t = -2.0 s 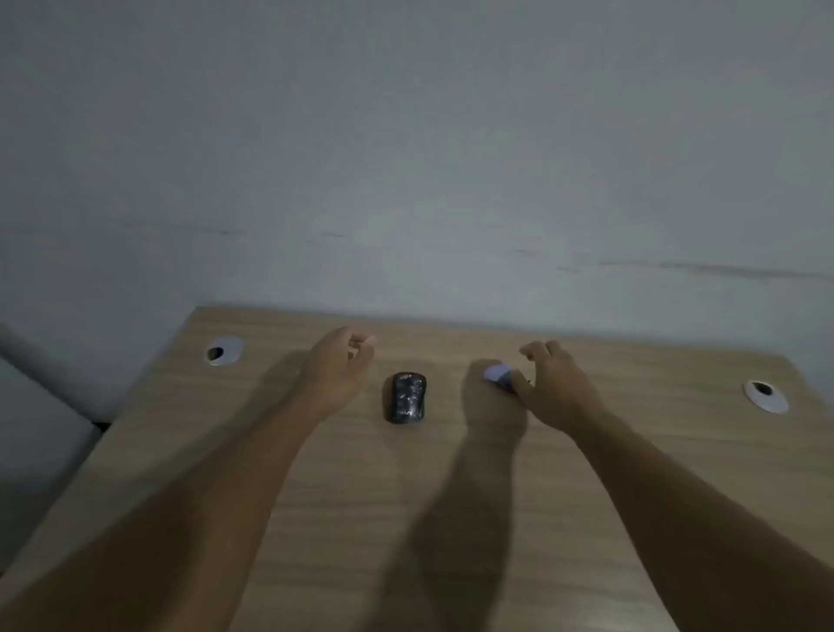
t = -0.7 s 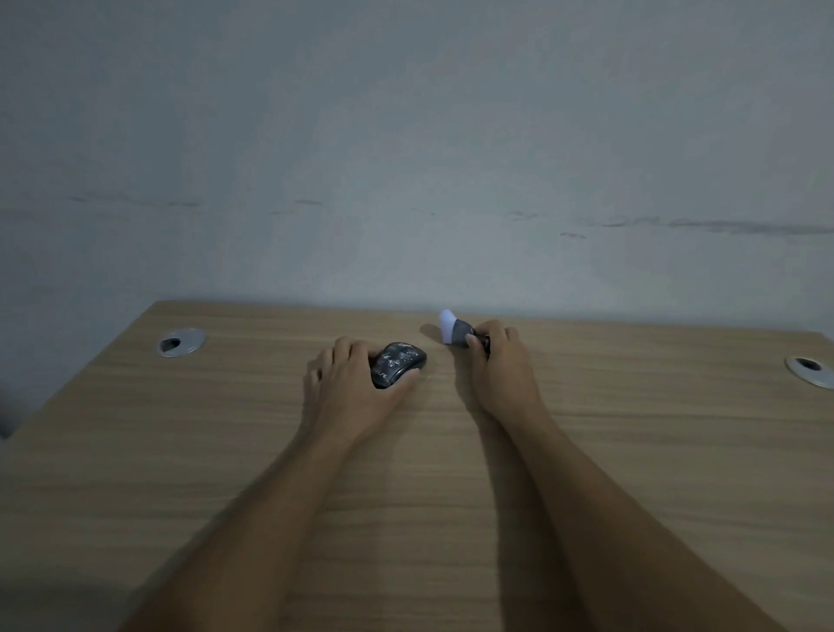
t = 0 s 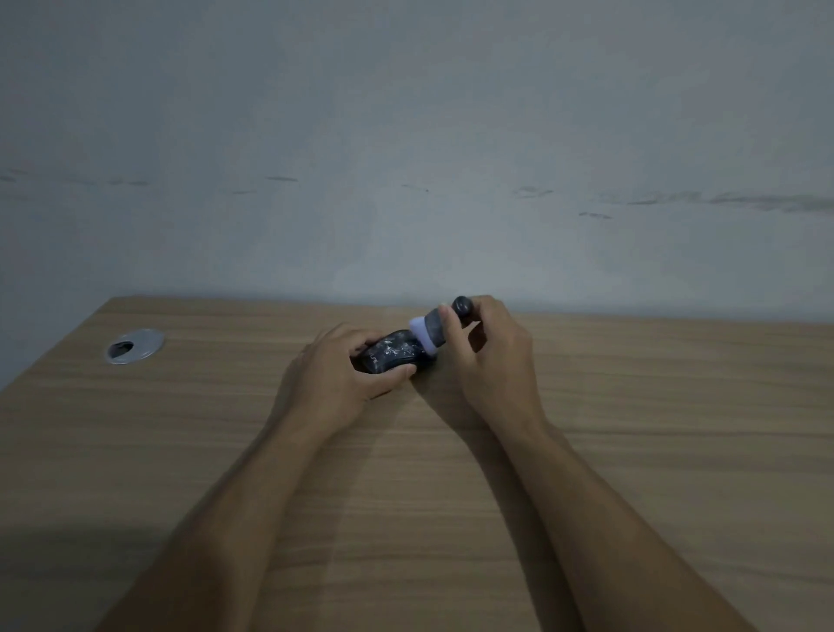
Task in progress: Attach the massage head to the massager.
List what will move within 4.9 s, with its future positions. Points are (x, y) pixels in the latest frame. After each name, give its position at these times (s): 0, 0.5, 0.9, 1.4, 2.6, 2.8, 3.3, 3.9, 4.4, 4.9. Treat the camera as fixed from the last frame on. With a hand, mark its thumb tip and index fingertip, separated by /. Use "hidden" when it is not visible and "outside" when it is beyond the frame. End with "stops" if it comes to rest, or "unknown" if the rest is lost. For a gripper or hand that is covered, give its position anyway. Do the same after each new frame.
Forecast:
black computer mouse: (392, 352) (396, 350) (392, 351) (390, 349) (390, 348) (393, 351) (391, 351) (390, 344) (393, 345) (393, 334)
left hand: (414, 366)/(389, 339) (414, 365)/(391, 336) (413, 363)/(390, 337) (406, 366)/(386, 333) (405, 364)/(386, 332) (406, 368)/(388, 331) (410, 372)/(391, 330) (405, 364)/(390, 332) (403, 371)/(390, 332) (400, 362)/(389, 318)

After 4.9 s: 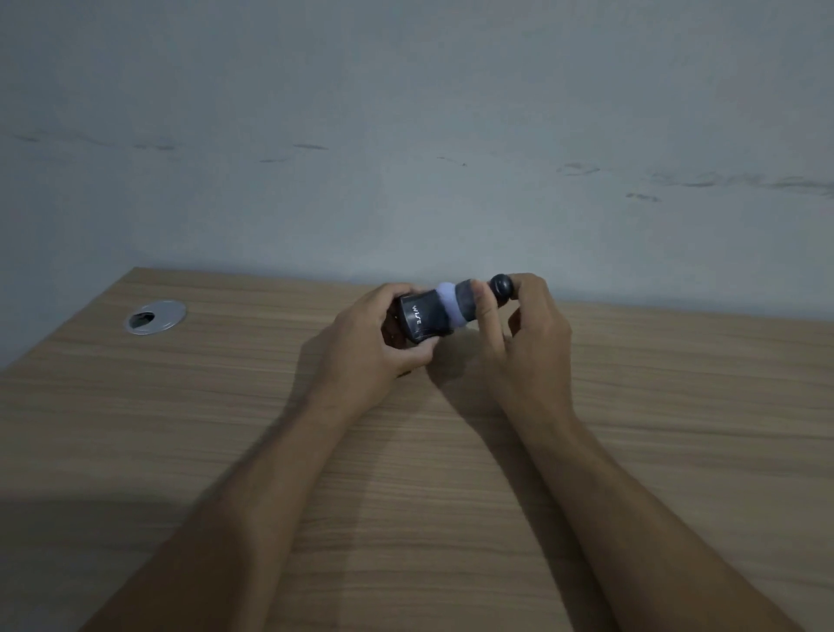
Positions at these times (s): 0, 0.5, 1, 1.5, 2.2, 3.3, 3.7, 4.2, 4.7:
black computer mouse: (427, 313) (414, 308) (409, 310) (417, 298) (431, 311) (415, 304) (420, 305) (418, 300) (413, 300)
black-handled brush with lavender bristles: (472, 297) (459, 291) (442, 297) (435, 308) (492, 290) (461, 301) (464, 302) (410, 325) (432, 307)
left hand: (432, 344)/(422, 297) (431, 335)/(412, 295) (434, 330)/(411, 298) (416, 342)/(416, 290) (427, 343)/(432, 282) (431, 335)/(420, 289) (432, 337)/(422, 281) (396, 334)/(408, 282) (421, 337)/(406, 292)
right hand: (489, 285)/(498, 295) (475, 289)/(484, 291) (458, 301)/(469, 291) (453, 301)/(467, 302) (505, 281)/(511, 289) (480, 292)/(492, 307) (481, 292)/(494, 307) (417, 317)/(433, 320) (441, 303)/(457, 311)

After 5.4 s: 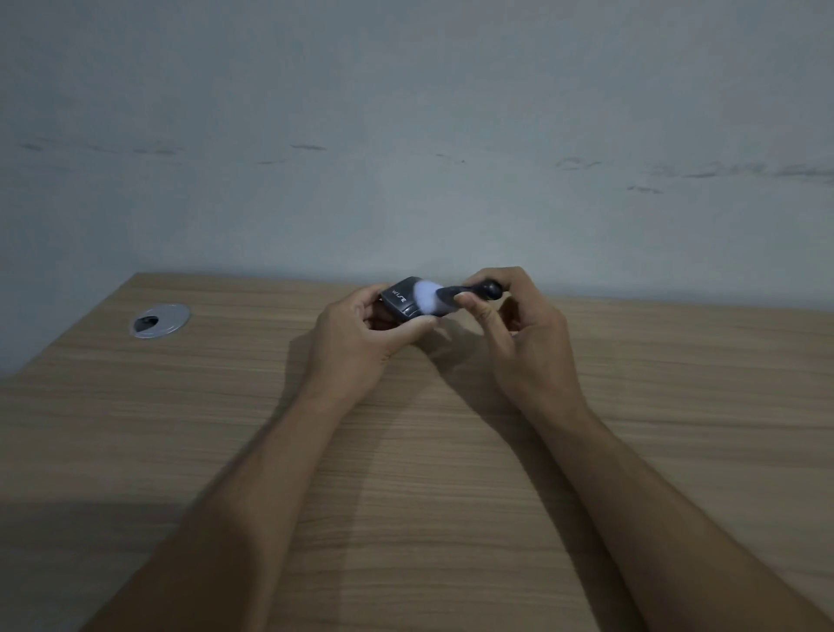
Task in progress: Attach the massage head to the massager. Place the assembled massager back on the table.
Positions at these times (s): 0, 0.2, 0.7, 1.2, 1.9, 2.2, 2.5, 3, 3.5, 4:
black computer mouse: (408, 298) (409, 301) (422, 308) (443, 314) (433, 305) (420, 291) (421, 293) (424, 288) (427, 296) (418, 309)
black-handled brush with lavender bristles: (455, 296) (459, 299) (457, 297) (486, 285) (472, 293) (483, 286) (463, 303) (432, 315) (427, 318) (455, 305)
left hand: (436, 319)/(414, 294) (437, 324)/(417, 295) (433, 337)/(419, 284) (438, 340)/(444, 275) (434, 334)/(429, 271) (438, 321)/(414, 269) (433, 325)/(416, 276) (412, 335)/(411, 273) (405, 345)/(416, 281) (433, 339)/(417, 292)
right hand: (467, 299)/(471, 291) (471, 301)/(476, 294) (467, 297)/(475, 293) (498, 278)/(505, 281) (485, 285)/(500, 296) (494, 281)/(507, 292) (470, 296)/(491, 310) (441, 308)/(460, 314) (434, 313)/(454, 317) (458, 300)/(480, 314)

